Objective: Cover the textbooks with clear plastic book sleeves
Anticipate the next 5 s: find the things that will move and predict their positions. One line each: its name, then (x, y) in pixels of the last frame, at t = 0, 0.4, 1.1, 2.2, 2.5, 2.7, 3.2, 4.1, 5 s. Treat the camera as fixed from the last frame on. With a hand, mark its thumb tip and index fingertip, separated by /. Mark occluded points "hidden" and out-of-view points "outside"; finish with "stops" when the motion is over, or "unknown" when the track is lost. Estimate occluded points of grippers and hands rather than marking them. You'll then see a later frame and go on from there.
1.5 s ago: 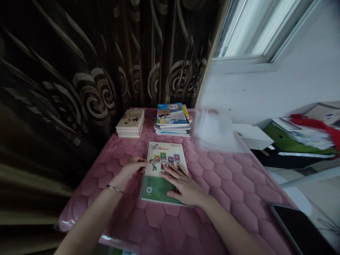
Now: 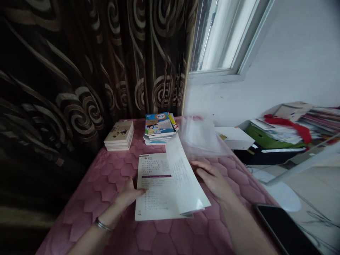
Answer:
green and cream textbook: (166, 186) (137, 183) (134, 184) (135, 184) (135, 184) (134, 184) (135, 184) hidden (135, 183)
clear plastic book sleeve: (186, 178) (163, 186) (160, 189) (162, 187) stops
left hand: (144, 189)/(139, 181) (101, 174)/(99, 167) (179, 221)/(174, 194) (174, 186)/(170, 169) stops
right hand: (196, 170)/(184, 164) (184, 186)/(170, 182) (179, 182)/(175, 175) (174, 159)/(174, 159) (175, 158)/(175, 159) (174, 160)/(173, 161) (176, 164)/(174, 163) (176, 169)/(173, 170) (180, 173)/(179, 175)

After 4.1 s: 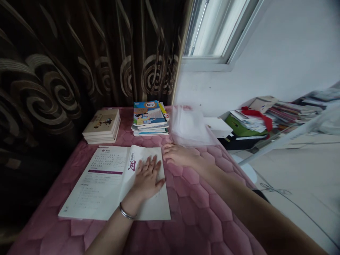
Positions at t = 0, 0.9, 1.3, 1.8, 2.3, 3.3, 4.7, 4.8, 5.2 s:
green and cream textbook: hidden (122, 181) (121, 180) (122, 180) (122, 180) (122, 181) (132, 181) (131, 179) (139, 152)
clear plastic book sleeve: (152, 182) (152, 181) (152, 182) (153, 182) (153, 182) (153, 183) (156, 186) (153, 189) (136, 180)
right hand: (167, 162)/(164, 162) (171, 165)/(170, 167) (168, 176)/(166, 174) (170, 171)/(165, 171) (174, 173)/(170, 172) (180, 191)/(179, 195) (150, 156)/(155, 154) (153, 155)/(157, 154) (167, 149)/(168, 148)

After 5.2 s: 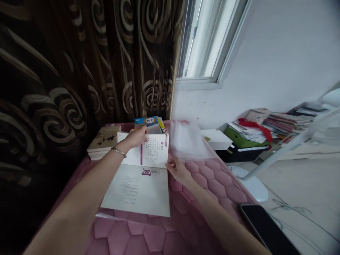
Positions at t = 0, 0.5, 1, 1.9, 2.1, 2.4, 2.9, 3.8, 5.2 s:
green and cream textbook: (140, 167) (148, 164) (149, 165) stops
clear plastic book sleeve: (137, 197) (148, 190) (151, 191) (150, 195) (150, 198) (151, 198) (149, 199) (149, 197) (150, 195)
left hand: (145, 140)/(146, 135) (151, 147)/(156, 140) (161, 180)/(163, 166) (118, 207)/(127, 202) (118, 220)/(124, 213) (119, 225)/(124, 216) (119, 211)/(117, 218) (119, 208)/(115, 217) (117, 209)/(115, 206)
right hand: (166, 164)/(168, 162) (167, 156)/(168, 159) (171, 157)/(170, 156) (186, 204)/(174, 204) (186, 218)/(176, 212) (183, 219)/(179, 221) (180, 208)/(182, 216) (180, 203)/(183, 212) (179, 200)/(183, 210)

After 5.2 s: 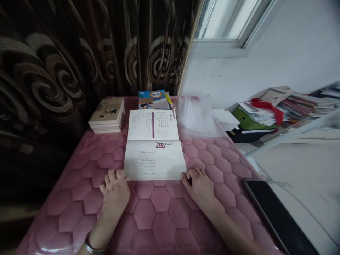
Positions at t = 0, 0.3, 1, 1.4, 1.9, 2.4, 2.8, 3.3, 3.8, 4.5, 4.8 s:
left hand: (123, 177)/(121, 175) (132, 177)/(140, 176) (149, 200)/(153, 176) (152, 201)/(156, 178) (150, 199)/(155, 178) (150, 199)/(156, 178) (150, 199)/(156, 178) (148, 198)/(154, 177) (113, 190)/(120, 181) (149, 184)/(155, 176) (148, 182)/(154, 175)
right hand: (184, 172)/(187, 180) (184, 172)/(187, 179) (186, 172)/(187, 178) (182, 179)/(171, 171) (161, 194)/(162, 176) (176, 193)/(179, 177) (162, 196)/(161, 179) (191, 191)/(186, 182) (191, 193)/(186, 183) (180, 187)/(177, 179) (158, 185)/(155, 178)

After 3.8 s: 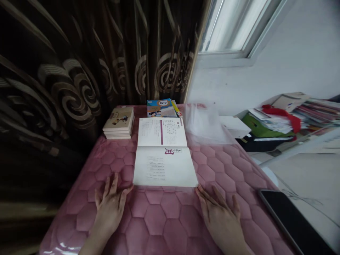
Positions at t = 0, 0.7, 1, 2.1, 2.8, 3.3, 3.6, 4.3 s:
clear plastic book sleeve: (165, 174) (163, 173) (163, 172) (171, 174) stops
left hand: (124, 193)/(131, 185) (159, 190)/(164, 182) (158, 187)/(164, 180) (138, 188)/(142, 182) (172, 206)/(176, 185) (146, 207)/(152, 188) (146, 206)/(147, 188) (146, 206)/(145, 192)
right hand: (202, 201)/(196, 190) (191, 193)/(187, 186) (168, 191)/(165, 183) (216, 190)/(203, 185) (175, 202)/(173, 186) (211, 198)/(205, 188) (195, 188)/(197, 189) (139, 165)/(147, 164)

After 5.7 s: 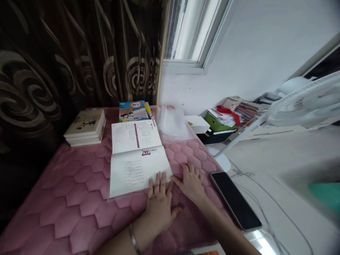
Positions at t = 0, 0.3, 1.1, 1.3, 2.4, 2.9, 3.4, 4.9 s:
green and cream textbook: (138, 152) (138, 152) (138, 152) (137, 152) (145, 174) (147, 175) (144, 175) (142, 151)
clear plastic book sleeve: (140, 176) (140, 177) (141, 176) (140, 175) (145, 175) (147, 176) (144, 177) (143, 152)
left hand: (178, 207)/(173, 181) (179, 208)/(174, 182) (148, 189)/(153, 179) (140, 191)/(147, 183) (121, 150)/(123, 151) (139, 172)/(136, 158) (136, 170)/(127, 155) (126, 156)/(129, 155)
right hand: (174, 175)/(181, 165) (170, 163)/(179, 156) (179, 185)/(169, 181) (179, 182)/(169, 179) unknown

